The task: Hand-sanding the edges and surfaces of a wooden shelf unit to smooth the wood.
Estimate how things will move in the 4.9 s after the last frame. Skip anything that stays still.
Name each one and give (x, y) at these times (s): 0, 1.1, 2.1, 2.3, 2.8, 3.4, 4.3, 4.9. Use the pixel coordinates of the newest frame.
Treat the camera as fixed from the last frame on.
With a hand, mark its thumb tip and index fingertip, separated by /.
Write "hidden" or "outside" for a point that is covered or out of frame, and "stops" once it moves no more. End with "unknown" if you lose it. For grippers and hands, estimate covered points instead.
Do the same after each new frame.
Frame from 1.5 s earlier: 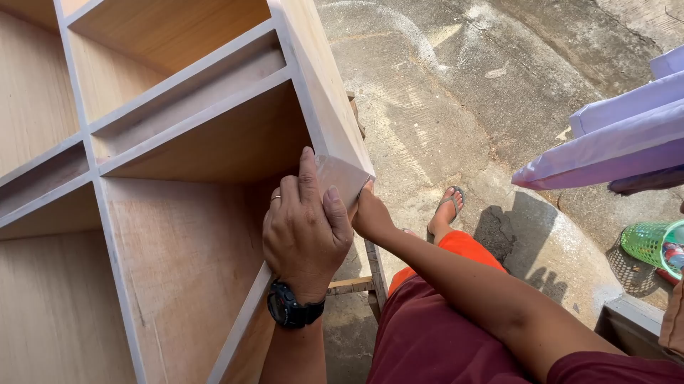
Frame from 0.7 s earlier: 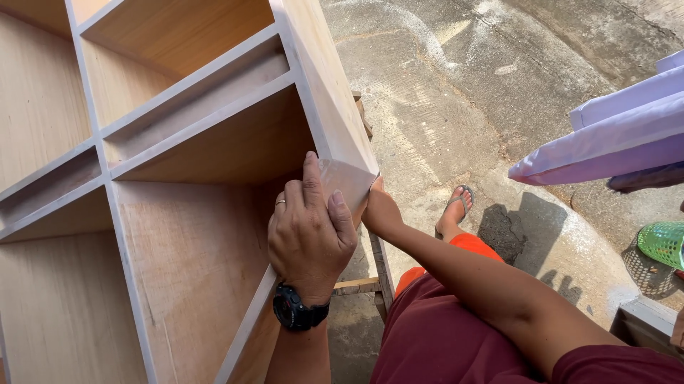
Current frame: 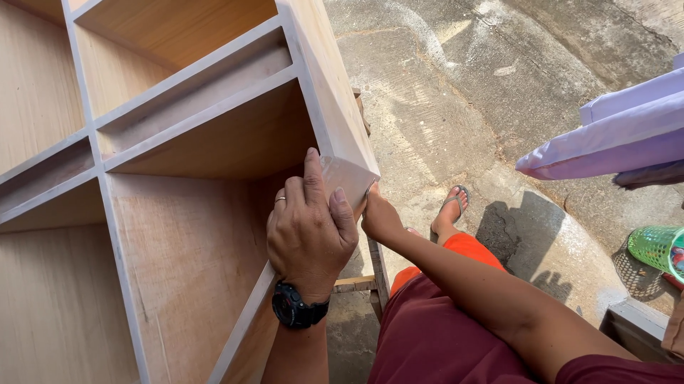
folded gray sandpaper: (360, 207) hidden hidden hidden hidden hidden hidden (358, 177)
right hand: (367, 216)/(377, 186) (380, 199)/(387, 172) (379, 204)/(386, 176) (374, 205)/(386, 176) (385, 207)/(385, 173) (393, 198)/(384, 167) (389, 195)/(382, 164) (382, 198)/(353, 172)

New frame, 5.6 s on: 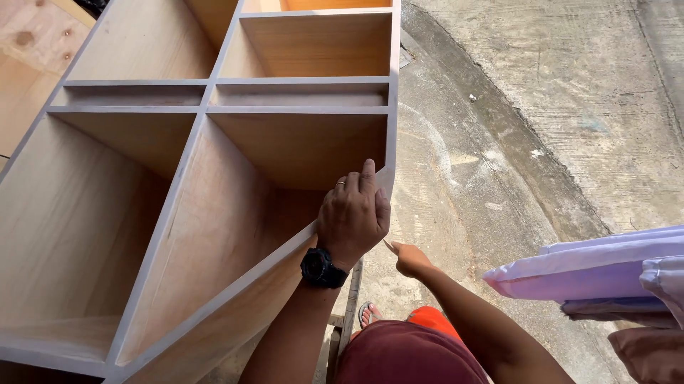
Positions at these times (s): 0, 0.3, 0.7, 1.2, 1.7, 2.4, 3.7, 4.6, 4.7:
folded gray sandpaper: (390, 246) (412, 235) (428, 176) (377, 285) (452, 182) (327, 312) (320, 281) (331, 270) (334, 267)
left hand: (382, 194)/(370, 161) (382, 189)/(374, 160) (289, 215)/(280, 199) (275, 220)/(269, 220) (266, 228)/(269, 241) (276, 333)/(254, 302) (241, 325)/(238, 307) (240, 250)/(236, 260) (251, 255)/(236, 252)
right hand: (403, 258)/(392, 243) (424, 244)/(416, 238) (424, 190)/(424, 192) (387, 274)/(384, 277) (443, 199)/(446, 201) (344, 309)/(342, 310) (315, 287)/(327, 285) (322, 273)/(323, 267) (325, 270)/(326, 265)

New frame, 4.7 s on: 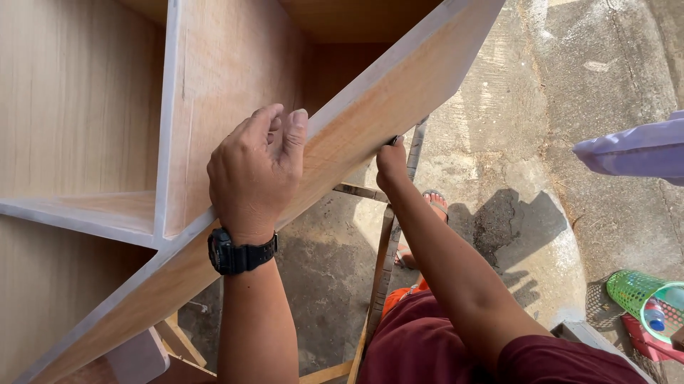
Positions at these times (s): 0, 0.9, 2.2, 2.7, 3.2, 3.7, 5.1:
folded gray sandpaper: (394, 140) (456, 100) (458, 95) (477, 120) (489, 134) (406, 202) (422, 193)
left hand: (301, 117)/(281, 116) (336, 145)/(279, 182) (339, 141)/(292, 169) (380, 197)/(334, 213) (389, 229)/(339, 241) (379, 227)/(346, 233) (395, 212)/(359, 208)
right hand: (384, 144)/(385, 138) (457, 105)/(459, 98) (470, 96)/(450, 96) (488, 115)/(468, 118) (493, 139)/(483, 133) (400, 217)/(411, 181) (414, 209)/(435, 179)

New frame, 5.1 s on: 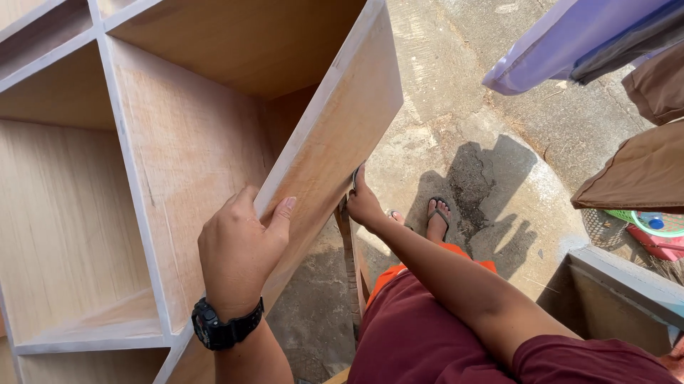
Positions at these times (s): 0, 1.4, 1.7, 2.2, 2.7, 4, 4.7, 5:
folded gray sandpaper: (354, 179) (372, 152) (371, 155) (368, 163) (374, 157) (378, 152) (375, 154) (381, 146)
left hand: (289, 199)/(264, 206) (308, 182)/(284, 199) (308, 178)/(287, 200) (308, 176)/(289, 197) (310, 180)/(289, 194) (313, 179)/(291, 187) (311, 178)/(286, 196) (309, 179)/(288, 194)
right hand: (350, 196)/(362, 164) (371, 163)/(381, 135) (369, 172)/(383, 143) (369, 182)/(378, 146) (380, 173)/(384, 142) (370, 162)/(391, 136) (380, 167)/(388, 134) (381, 160)/(391, 128)

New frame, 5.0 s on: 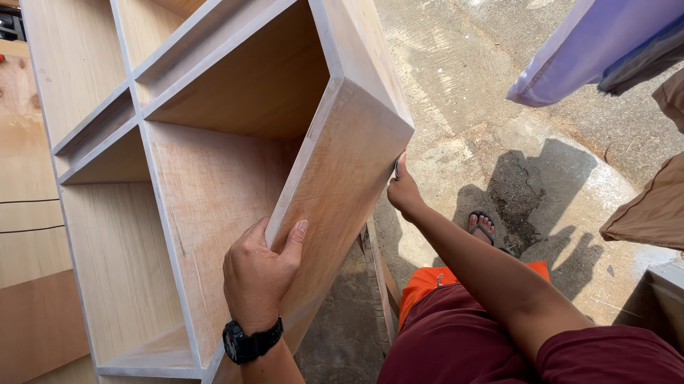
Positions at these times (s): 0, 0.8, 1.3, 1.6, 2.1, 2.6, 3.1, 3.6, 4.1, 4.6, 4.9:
folded gray sandpaper: (397, 170) (395, 207) (428, 173) (406, 172) (405, 171) (438, 183) (435, 175) (426, 145) (414, 136) (425, 122) (428, 131)
left hand: (304, 224)/(289, 237) (304, 225)/(286, 240) (301, 227)/(286, 237) (301, 227)/(286, 237) (299, 227)/(274, 257) (299, 226)/(274, 257) (299, 227)/(262, 262) (298, 232)/(281, 233) (296, 232)/(278, 235) (296, 230)/(277, 235) (295, 231)/(272, 233)
right hand: (398, 184)/(407, 150) (405, 212)/(392, 208) (407, 152)/(400, 159) (405, 153)/(400, 144) (401, 144)/(404, 152) (434, 159)/(433, 167) (423, 142)/(419, 142) (407, 118)/(409, 133) (408, 115)/(408, 107) (424, 94)/(419, 88) (424, 100)/(423, 95)

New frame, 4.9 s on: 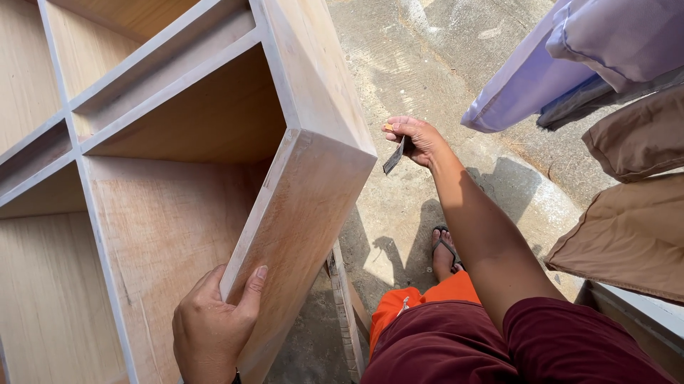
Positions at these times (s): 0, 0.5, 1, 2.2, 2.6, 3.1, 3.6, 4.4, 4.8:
folded gray sandpaper: (394, 157) (395, 174) (384, 166) (387, 166) (385, 171) (381, 175) (385, 202) (378, 202) (382, 199)
right hand: (390, 127)/(389, 122) (366, 136)/(367, 150) (370, 138)/(370, 141) (372, 127)/(370, 133) (376, 140)/(383, 140) (366, 140)/(369, 141) (376, 148)/(370, 164) (383, 150)/(372, 165) (371, 148)/(367, 161)

